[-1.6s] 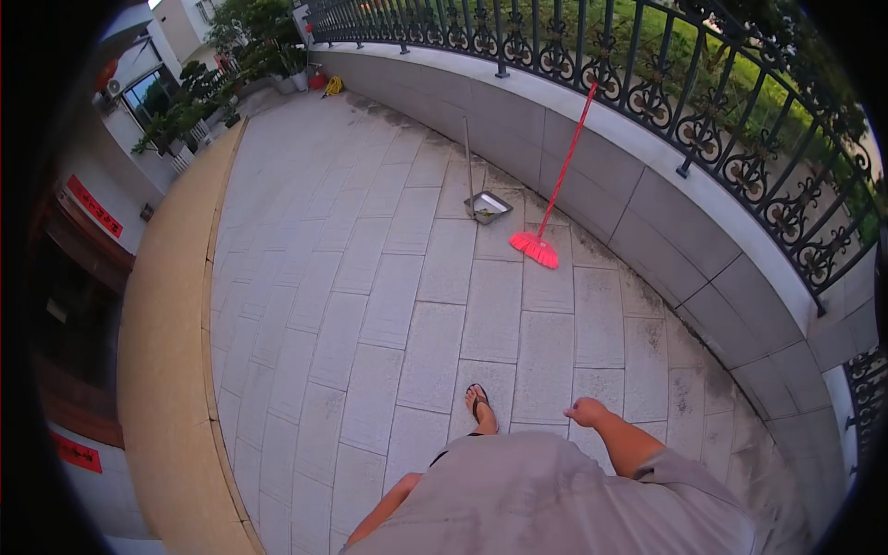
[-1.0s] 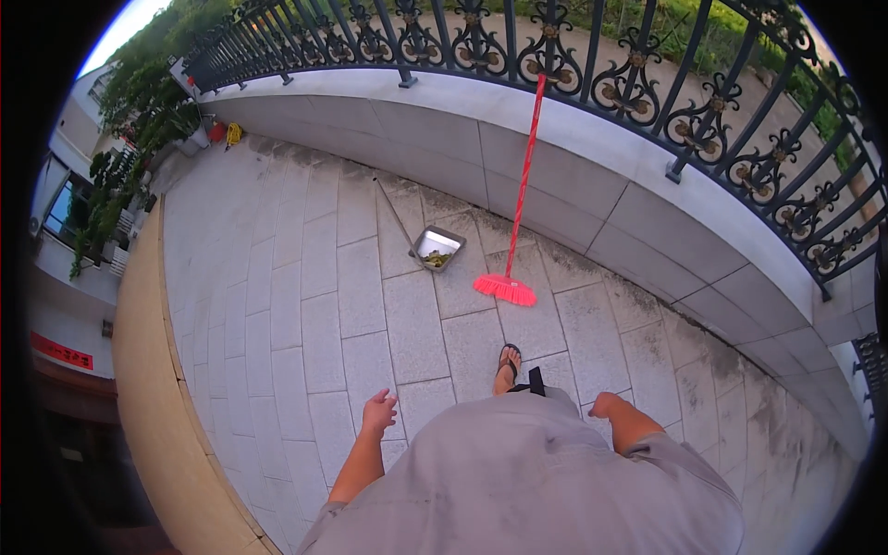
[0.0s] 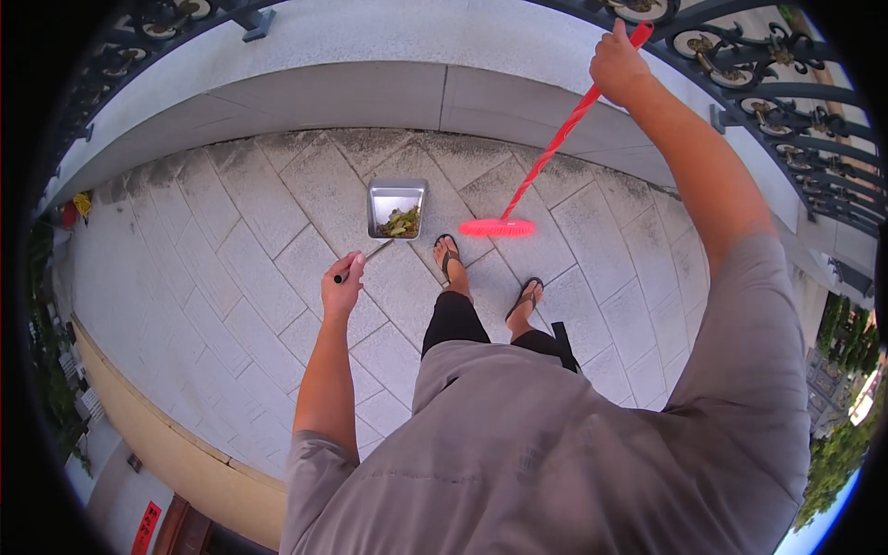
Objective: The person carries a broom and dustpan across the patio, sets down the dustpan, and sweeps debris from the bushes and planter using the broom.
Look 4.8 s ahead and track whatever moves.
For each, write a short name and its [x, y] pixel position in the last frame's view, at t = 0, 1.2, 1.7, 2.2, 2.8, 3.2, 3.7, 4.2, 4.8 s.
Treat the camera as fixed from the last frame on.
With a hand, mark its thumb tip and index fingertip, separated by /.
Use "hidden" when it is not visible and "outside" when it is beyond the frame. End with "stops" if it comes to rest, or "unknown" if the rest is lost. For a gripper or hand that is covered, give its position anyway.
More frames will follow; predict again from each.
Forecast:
red long-handled broom: [545, 155] [574, 361] [591, 412] [599, 408] [696, 376] [724, 334] [745, 308] [756, 281] [753, 283]
metal dustpan with long handle: [397, 211] [510, 185] [589, 216] [641, 241] [696, 241] [714, 243] [736, 237] stops
left hand: [362, 259]/[357, 254] [577, 209]/[563, 213] [684, 239]/[673, 240] [741, 254]/[733, 256] [774, 261]/[768, 260] [789, 259]/[785, 259] [799, 254]/[794, 253] stops
right hand: [609, 75]/[612, 71] [567, 423]/[563, 427] [617, 432]/[614, 434] [657, 418]/[657, 421] [741, 380]/[741, 383] [764, 351]/[763, 352] [782, 330]/[777, 331] [795, 296]/[790, 297] [798, 309]/[794, 308]

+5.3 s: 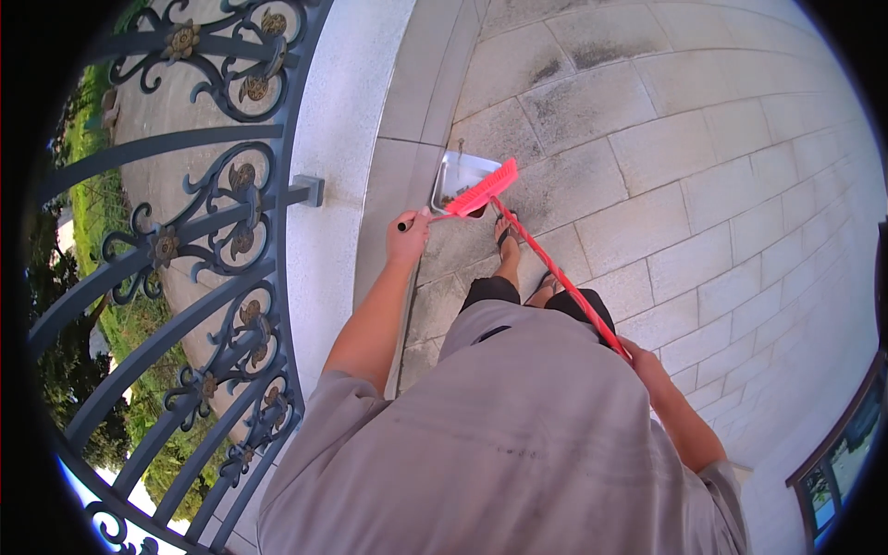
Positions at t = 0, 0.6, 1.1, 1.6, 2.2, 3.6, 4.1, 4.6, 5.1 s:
red long-handled broom: [545, 258] [717, 241] [770, 235] [800, 112] [771, 14] hidden hidden hidden hidden
metal dustpan with long handle: [463, 183] [551, 135] [654, 56] [682, 34] outside hidden hidden outside hidden
left hand: [426, 211]/[429, 218] [485, 104]/[483, 116] [592, 26]/[586, 36] outside outside unknown
right hand: [617, 356]/[618, 336] [691, 304]/[690, 297] [753, 247]/[755, 249] [794, 140]/[790, 138] [793, 50]/[783, 43] unknown

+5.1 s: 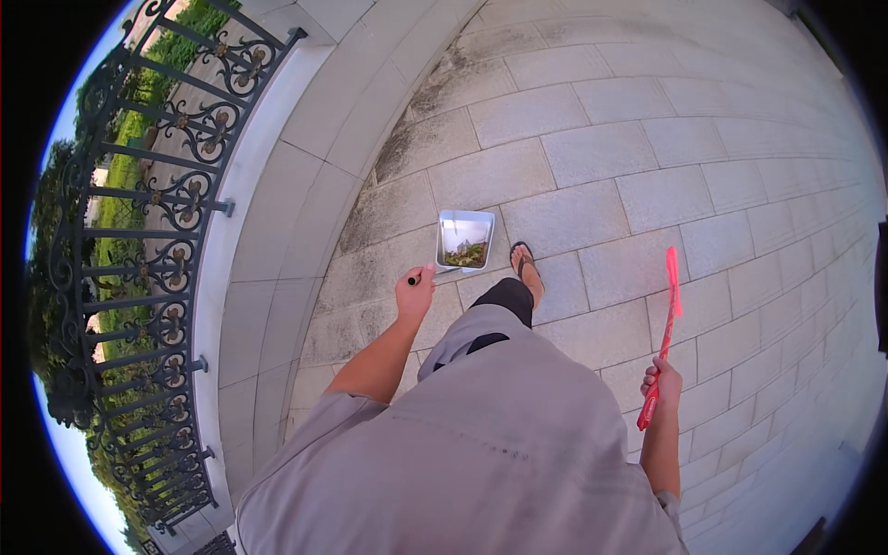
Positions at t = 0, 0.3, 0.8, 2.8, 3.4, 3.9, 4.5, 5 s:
red long-handled broom: [667, 333] [660, 272] [583, 142] [681, 17] outside outside outside outside
metal dustpan with long handle: [465, 240] [458, 231] [458, 227] [541, 19] [573, 4] outside outside outside
left hand: [429, 267]/[433, 273] [432, 238]/[434, 251] [469, 254]/[468, 258] outside/[510, 5] outside outside outside outside
right hand: [657, 358]/[657, 362] [664, 324]/[661, 322] [640, 169]/[632, 170] [678, 23]/[678, 24] outside outside outside outside

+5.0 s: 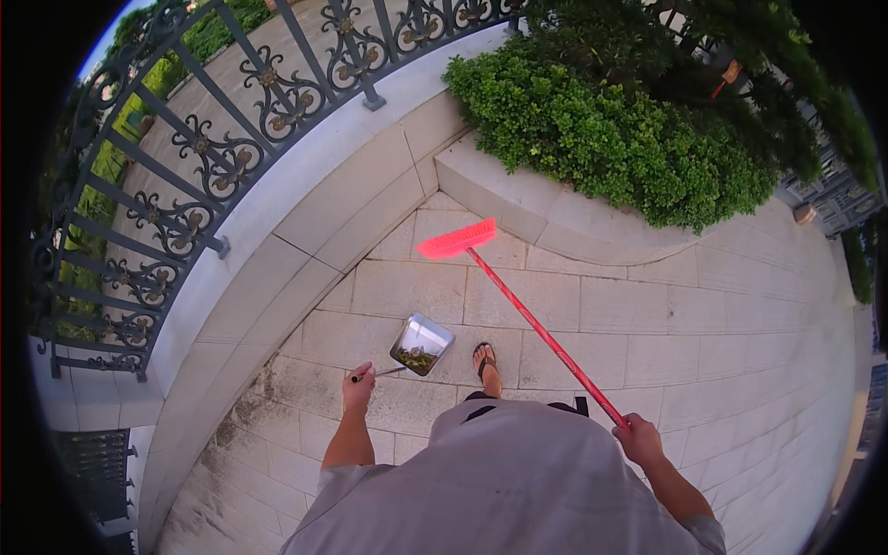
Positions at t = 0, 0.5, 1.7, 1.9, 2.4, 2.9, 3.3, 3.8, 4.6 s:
red long-handled broom: [536, 325] [547, 183] [511, 76] [511, 66] [537, 48] [600, 66] [544, 57] [525, 47] [556, 74]
left hand: [371, 369]/[369, 364] [383, 390]/[372, 391] [542, 118]/[546, 101] [533, 96]/[532, 89] [524, 67]/[529, 66] [590, 88]/[592, 87] [545, 75]/[544, 71] [527, 64]/[527, 61] [568, 103]/[571, 101]
right hand: [615, 432]/[624, 425] [657, 348]/[663, 336] [597, 157]/[602, 155] [580, 137]/[585, 125] [609, 90]/[614, 79] [705, 130]/[707, 137] [681, 108]/[681, 115] [622, 73]/[626, 84] [597, 171]/[608, 182]

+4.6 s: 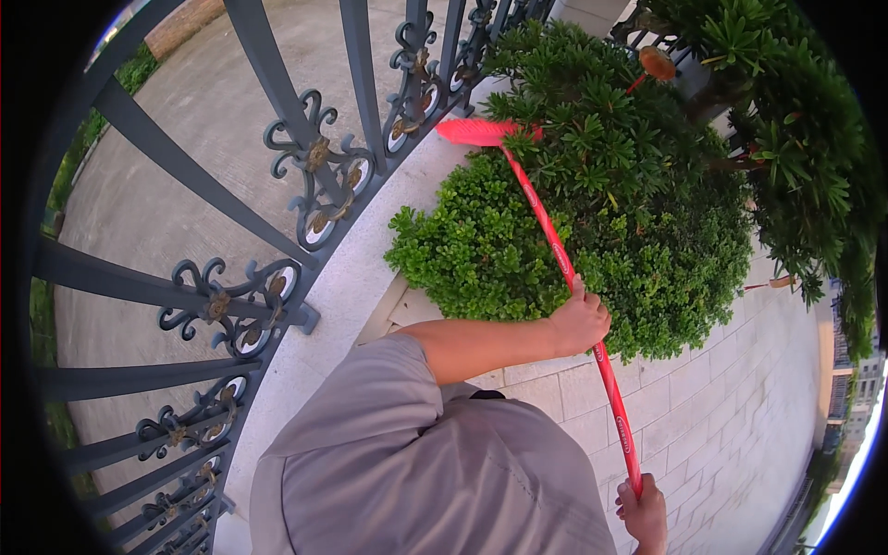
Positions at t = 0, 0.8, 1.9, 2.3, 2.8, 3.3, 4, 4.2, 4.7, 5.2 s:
red long-handled broom: [568, 271] [550, 189] [551, 179] [555, 142] [541, 183] [539, 184] [533, 150] [540, 186] [538, 183] [537, 130]
left hand: [585, 327]/[587, 318] [462, 341]/[472, 322] [421, 368]/[422, 358] [413, 371]/[412, 360] [407, 382]/[405, 373] [401, 388]/[399, 378] [378, 380]/[374, 370] [390, 387]/[386, 378] [377, 382]/[374, 371] [379, 398]/[374, 390]
right hand: [628, 488]/[634, 490] [545, 288]/[555, 279] [565, 252]/[573, 235] [546, 185]/[551, 180] [566, 280]/[573, 266] [559, 303]/[566, 287] [542, 209]/[546, 203] [559, 299]/[568, 282] [550, 281]/[559, 265] [530, 179]/[530, 186]

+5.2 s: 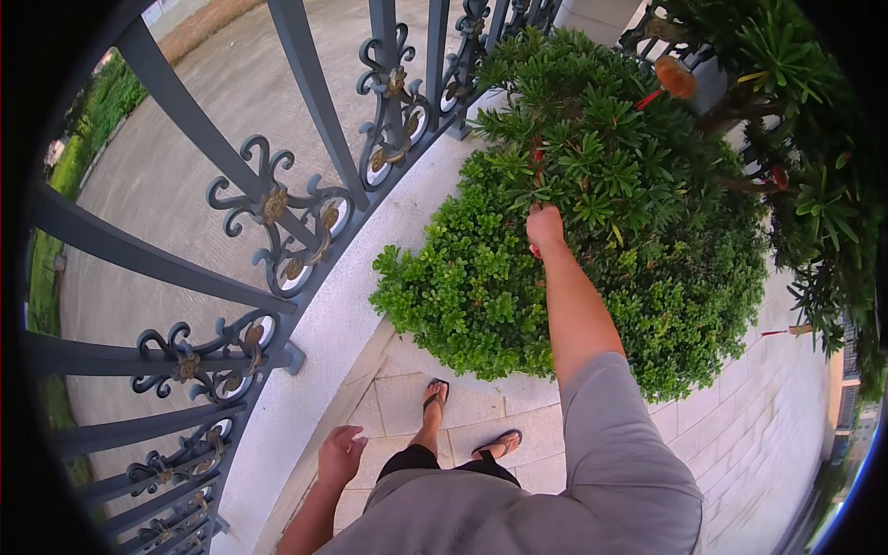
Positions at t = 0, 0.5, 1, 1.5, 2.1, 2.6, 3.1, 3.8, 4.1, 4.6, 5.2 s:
red long-handled broom: [537, 155] [602, 238] [650, 260] [609, 261] [559, 214] [570, 234] [582, 256] [633, 390] [591, 431] [636, 448] [611, 434]
left hand: [363, 443]/[359, 434] [439, 418]/[437, 405] [434, 483]/[430, 475] [431, 434]/[428, 422] [386, 417]/[384, 406] [356, 452]/[352, 445] [473, 416]/[469, 403] [644, 456]/[644, 451] [625, 508]/[626, 503] [646, 484]/[638, 479] [629, 461]/[621, 457]
right hand: [528, 211]/[528, 218] [659, 348]/[655, 330] [725, 381]/[723, 364] [646, 391]/[648, 376] [559, 299]/[568, 288] [517, 207]/[519, 213] [627, 392]/[632, 365] [661, 537]/[667, 512] outside/[657, 546] outside/[662, 550] [657, 542]/[662, 525]

